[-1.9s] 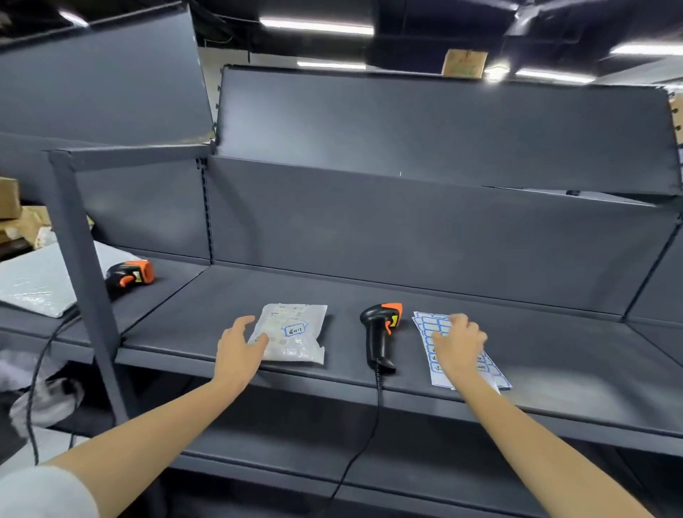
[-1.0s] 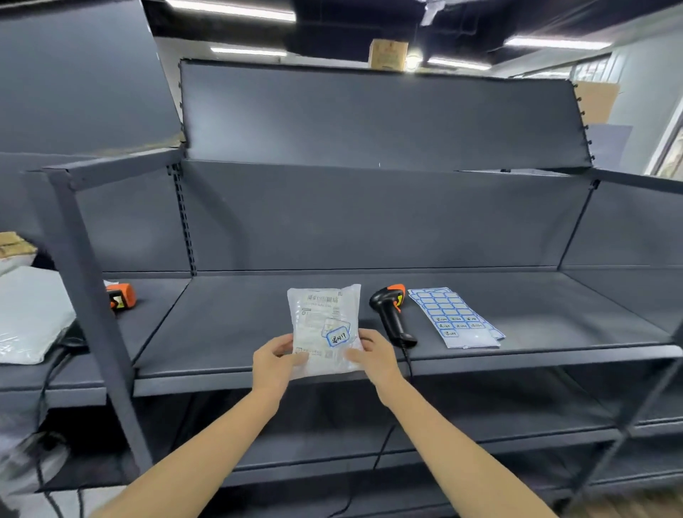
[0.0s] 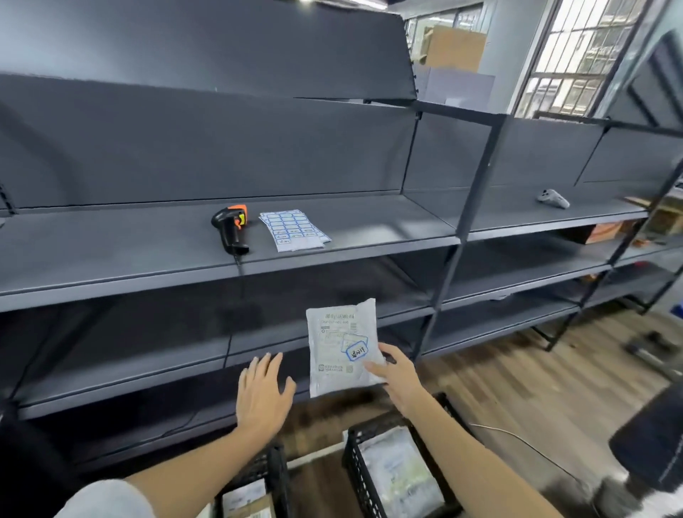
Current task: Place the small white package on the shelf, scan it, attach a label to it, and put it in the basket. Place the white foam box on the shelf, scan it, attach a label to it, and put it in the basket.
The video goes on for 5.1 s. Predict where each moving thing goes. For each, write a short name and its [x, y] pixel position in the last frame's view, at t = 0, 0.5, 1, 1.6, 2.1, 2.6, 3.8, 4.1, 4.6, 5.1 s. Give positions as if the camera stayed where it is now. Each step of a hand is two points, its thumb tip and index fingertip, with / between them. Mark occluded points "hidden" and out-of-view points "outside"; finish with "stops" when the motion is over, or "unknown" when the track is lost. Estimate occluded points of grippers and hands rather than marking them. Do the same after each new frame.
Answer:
small white plastic package: [343, 347] [427, 350] [462, 320] [460, 327] [445, 365] [414, 442] [393, 460] stops
left hand: [289, 370]/[276, 345] [381, 348]/[370, 325] [416, 314]/[406, 295] [428, 321]/[414, 305] [423, 353]/[406, 336] [392, 427]/[376, 414] [397, 381]/[374, 369] [385, 370]/[358, 360] [287, 423]/[249, 405] [146, 434]/[107, 399]
right hand: [364, 369]/[370, 352] [446, 375]/[450, 359] [477, 340]/[479, 330] [479, 341]/[470, 330] [467, 375]/[456, 367] [431, 454]/[427, 446] [407, 371]/[397, 360] [392, 351]/[375, 338] [309, 387]/[287, 364] [215, 381]/[209, 355]

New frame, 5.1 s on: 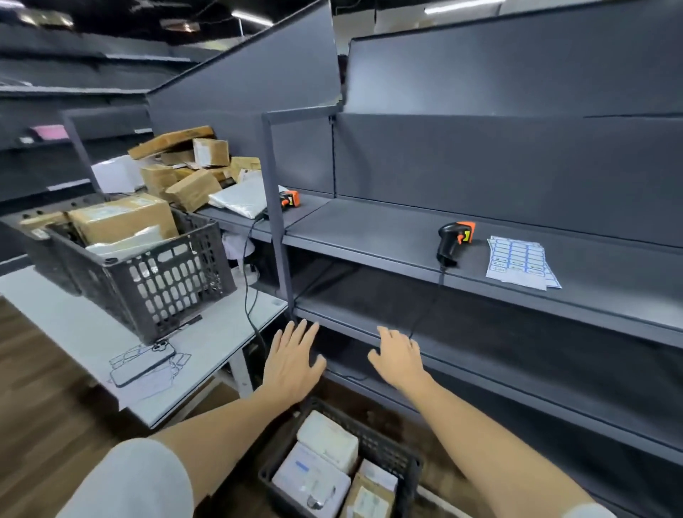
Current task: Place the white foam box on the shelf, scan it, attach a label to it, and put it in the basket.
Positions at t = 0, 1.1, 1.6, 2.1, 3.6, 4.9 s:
white foam box: [328, 440] [328, 440] [328, 440] [328, 440] [336, 442] [322, 298]
left hand: [321, 349]/[315, 315] [334, 272]/[338, 254] [329, 302]/[337, 287] [321, 382]/[328, 369] [327, 426]/[311, 422] [305, 279]/[289, 277]
right hand: [373, 348]/[380, 329] [369, 280]/[381, 273] [361, 314]/[373, 308] [342, 404]/[353, 396] [351, 450]/[356, 454] [347, 292]/[356, 302]

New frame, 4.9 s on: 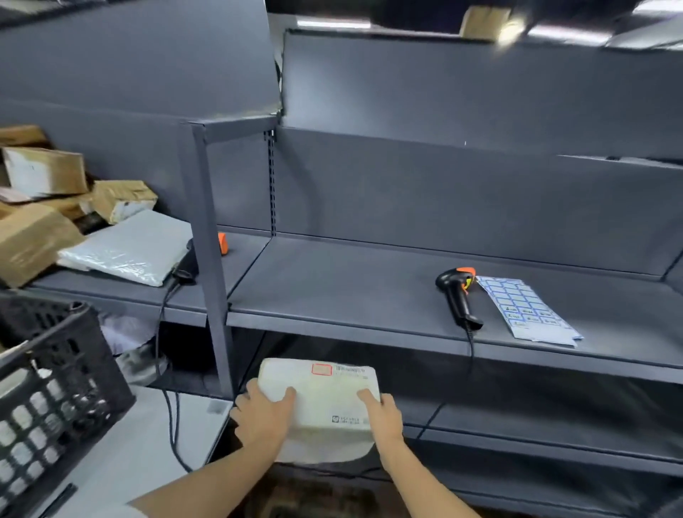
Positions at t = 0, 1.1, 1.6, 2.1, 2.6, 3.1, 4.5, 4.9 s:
white foam box: [318, 408] [341, 282] [366, 277] [373, 270] stops
black and orange barcode scanner: [458, 294] [458, 294] [458, 294] [458, 294] [458, 287] [478, 264] [447, 259] [451, 256]
left hand: [290, 388]/[256, 385] [308, 241]/[275, 243] [338, 244]/[316, 245] [344, 239]/[331, 235] [341, 241]/[319, 232] [343, 244]/[325, 235] [332, 252]/[318, 247] [332, 252]/[319, 247]
right hand: [360, 394]/[367, 401] [390, 251]/[412, 264] [407, 249]/[421, 261] [438, 248]/[429, 264] [447, 302]/[469, 295] [467, 264]/[470, 267] [431, 264]/[433, 273] [434, 264]/[435, 274]

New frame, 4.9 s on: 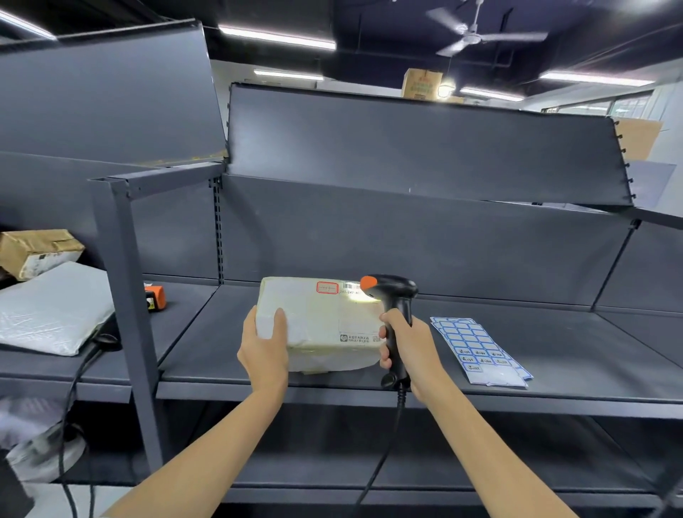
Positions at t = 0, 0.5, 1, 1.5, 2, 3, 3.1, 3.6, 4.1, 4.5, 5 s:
white foam box: [322, 323] [324, 321] [324, 318] [326, 320] [336, 321] [331, 327] stops
black and orange barcode scanner: [395, 316] [427, 318] [417, 318] [435, 324] [426, 334] stops
sheet of blue-bordered labels with handwriting: [478, 351] [478, 351] [478, 351] [478, 351] [476, 350] [424, 263] [395, 264] [357, 274] [350, 294] stops
left hand: [275, 310]/[263, 303] [277, 304]/[265, 300] [278, 291]/[264, 294] [282, 290]/[271, 297] [290, 291]/[285, 304] [351, 274]/[338, 271] [363, 284]/[361, 284] [342, 308]/[347, 295] [340, 301]/[346, 306] [337, 301]/[344, 309] [341, 296]/[345, 305]
right hand: [382, 319]/[383, 330] [411, 319]/[415, 319] [399, 350]/[408, 329] [413, 337]/[427, 332] [490, 365]/[516, 370] [431, 294]/[433, 283] [415, 296]/[415, 284] [387, 292]/[390, 285] [348, 294]/[343, 291] [347, 298]/[345, 296] [351, 296]/[349, 292]

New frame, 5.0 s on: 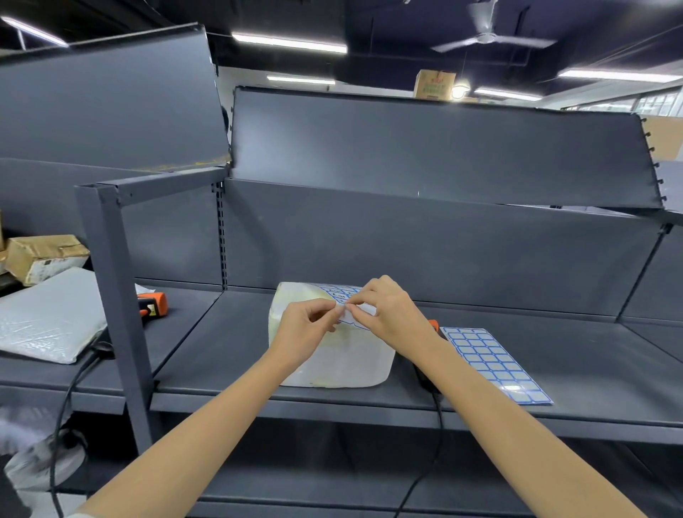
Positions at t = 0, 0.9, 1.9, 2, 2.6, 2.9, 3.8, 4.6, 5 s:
sheet of blue-bordered labels with handwriting: [348, 303] [350, 307] [291, 298] [293, 297] [302, 296] [312, 303] [497, 339] [494, 365] [494, 365]
left hand: [340, 307]/[344, 317] [329, 309]/[334, 320] [268, 304]/[278, 305] [269, 305]/[279, 308] [288, 311]/[283, 286] [289, 324]/[287, 291] [283, 314]/[288, 298] [292, 292]/[264, 285] [295, 306]/[284, 320]
right hand: [352, 307]/[349, 303] [369, 286]/[361, 289] [377, 302]/[372, 315] [373, 301]/[364, 313] [371, 293]/[361, 293] [343, 289]/[338, 297] [526, 366]/[524, 364] [402, 286]/[399, 304] [370, 301]/[374, 315]

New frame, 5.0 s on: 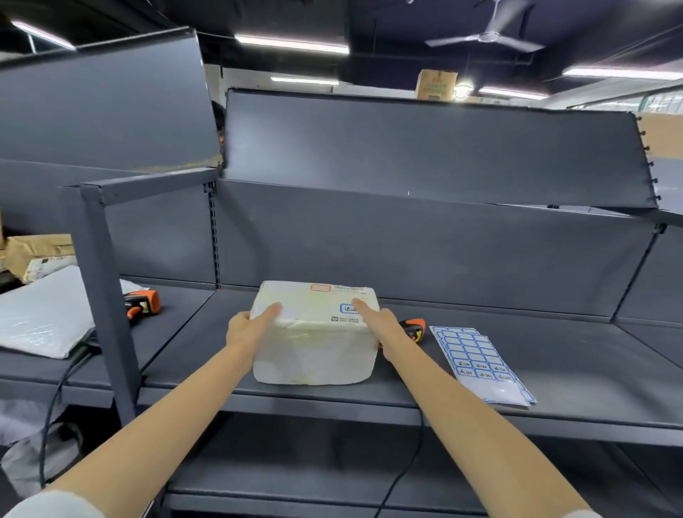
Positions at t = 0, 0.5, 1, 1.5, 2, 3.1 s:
white foam box: [316, 330] [319, 342] [410, 394] outside outside outside
left hand: [277, 304]/[268, 317] [272, 319]/[254, 318] [360, 369]/[333, 364] outside outside outside
right hand: [352, 299]/[359, 313] [363, 331]/[367, 335] [474, 385]/[478, 388] outside outside outside

